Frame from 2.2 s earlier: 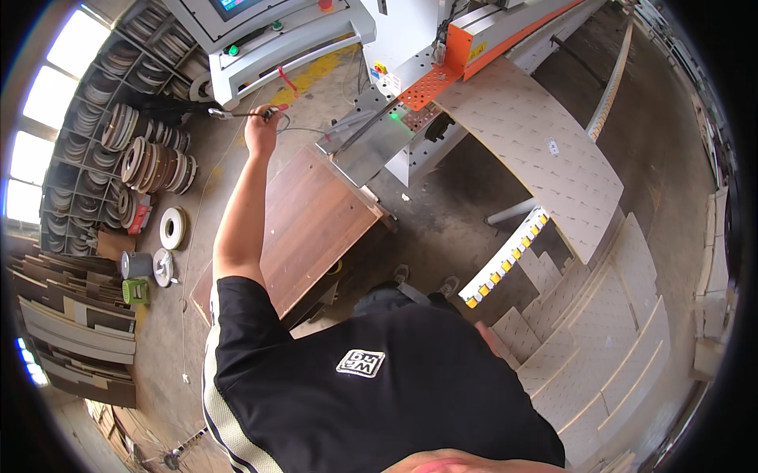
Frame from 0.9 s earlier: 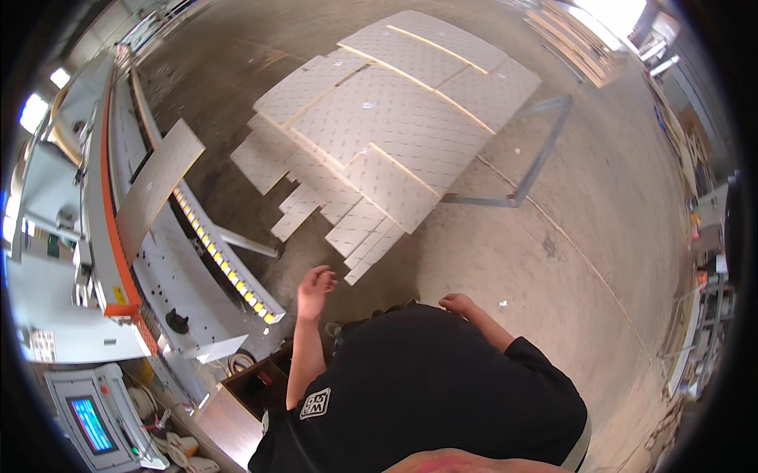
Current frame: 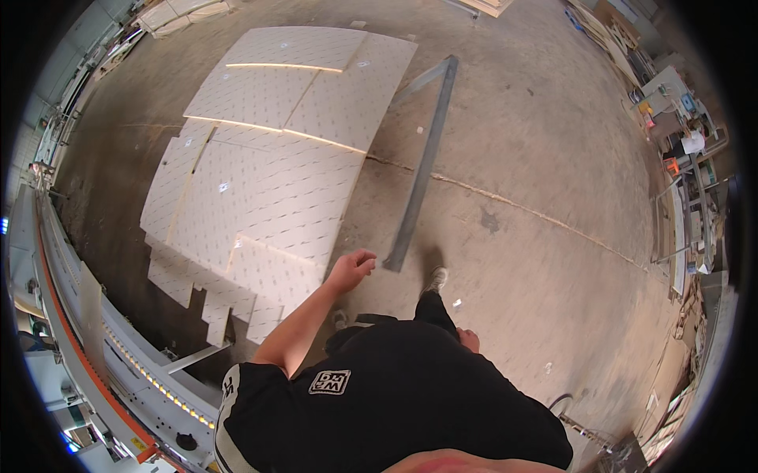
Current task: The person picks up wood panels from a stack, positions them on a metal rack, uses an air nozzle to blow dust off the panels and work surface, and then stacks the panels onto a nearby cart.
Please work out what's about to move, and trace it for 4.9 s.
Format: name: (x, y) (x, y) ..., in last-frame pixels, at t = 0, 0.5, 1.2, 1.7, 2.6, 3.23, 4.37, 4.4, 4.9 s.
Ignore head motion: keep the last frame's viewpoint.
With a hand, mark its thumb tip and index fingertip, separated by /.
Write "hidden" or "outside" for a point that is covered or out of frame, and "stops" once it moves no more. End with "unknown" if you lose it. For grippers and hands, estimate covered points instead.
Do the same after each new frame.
beige film-covered wood panel with label: (296, 47) (296, 47) (296, 47) (301, 53) (301, 60) (333, 102) (356, 160) (355, 161) (344, 167)
left hand: (372, 261)/(373, 257) (392, 216)/(389, 222) (395, 116)/(395, 121) (349, 82)/(334, 91) (334, 104)/(335, 106) (369, 134)/(374, 135) (509, 230)/(495, 232) (510, 228)/(496, 231) (487, 264)/(473, 258)
right hand: (458, 327)/(461, 332) (510, 204)/(509, 212) (433, 54)/(434, 59) (360, 41)/(363, 36) (372, 52)/(376, 61) (354, 68)/(354, 76) (313, 36)/(306, 53) (313, 38)/(307, 55) (326, 45)/(317, 60)

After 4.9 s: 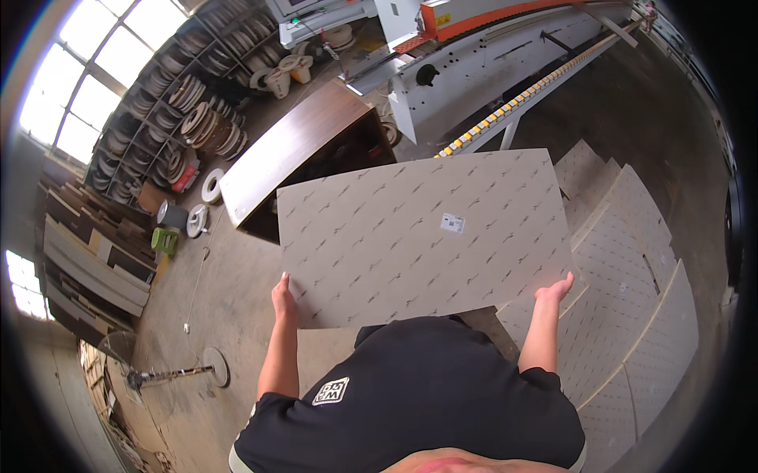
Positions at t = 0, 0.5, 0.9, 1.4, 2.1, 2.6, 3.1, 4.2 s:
beige film-covered wood panel with label: (424, 238) (420, 142) (411, 97) (432, 131) (427, 115) (443, 120) (445, 127) (438, 127)
air blow gun with long nozzle and hose: (332, 54) (332, 54) (332, 54) (319, 59) (336, 99) (421, 192) (361, 197) (373, 177)
left hand: (287, 276)/(300, 277) (335, 143)/(334, 155) (341, 91)/(337, 89) (328, 63)/(323, 68) (335, 108)/(329, 107) (404, 194)/(402, 188) (347, 207)/(344, 200) (366, 192)/(364, 193)
right hand: (571, 274)/(560, 263) (540, 276)/(536, 265) (509, 266)/(499, 260) (515, 276)/(503, 283) (500, 241)/(504, 249) (513, 243)/(502, 244) (513, 235)/(501, 240) (520, 228)/(512, 241)

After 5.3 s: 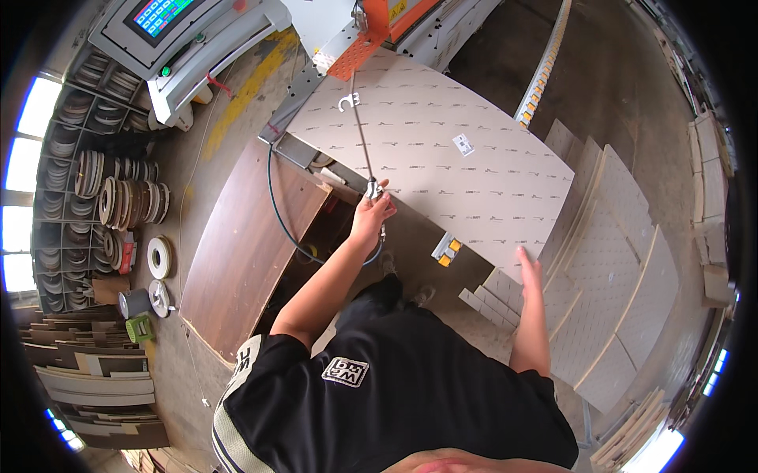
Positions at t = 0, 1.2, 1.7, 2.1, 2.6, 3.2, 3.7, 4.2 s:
beige film-covered wood panel with label: (441, 151) (526, 103) stops
air blow gun with long nozzle and hose: (372, 182) (443, 341) (413, 346) (353, 285) (377, 279) (308, 202) (181, 135) (202, 114)
left hand: (387, 194)/(387, 181) (435, 349)/(429, 334) (407, 352)/(403, 336) (346, 301)/(340, 284) (371, 298)/(366, 286) (297, 212)/(291, 198) (194, 137)/(188, 136) (217, 112)/(215, 113)
right hand: (519, 248)/(522, 249) (497, 382)/(490, 380) (522, 379)/(513, 377) (505, 323)/(498, 313) (422, 266)/(409, 240) (366, 242)/(376, 210) (453, 312)/(460, 305) (456, 343)/(465, 338)

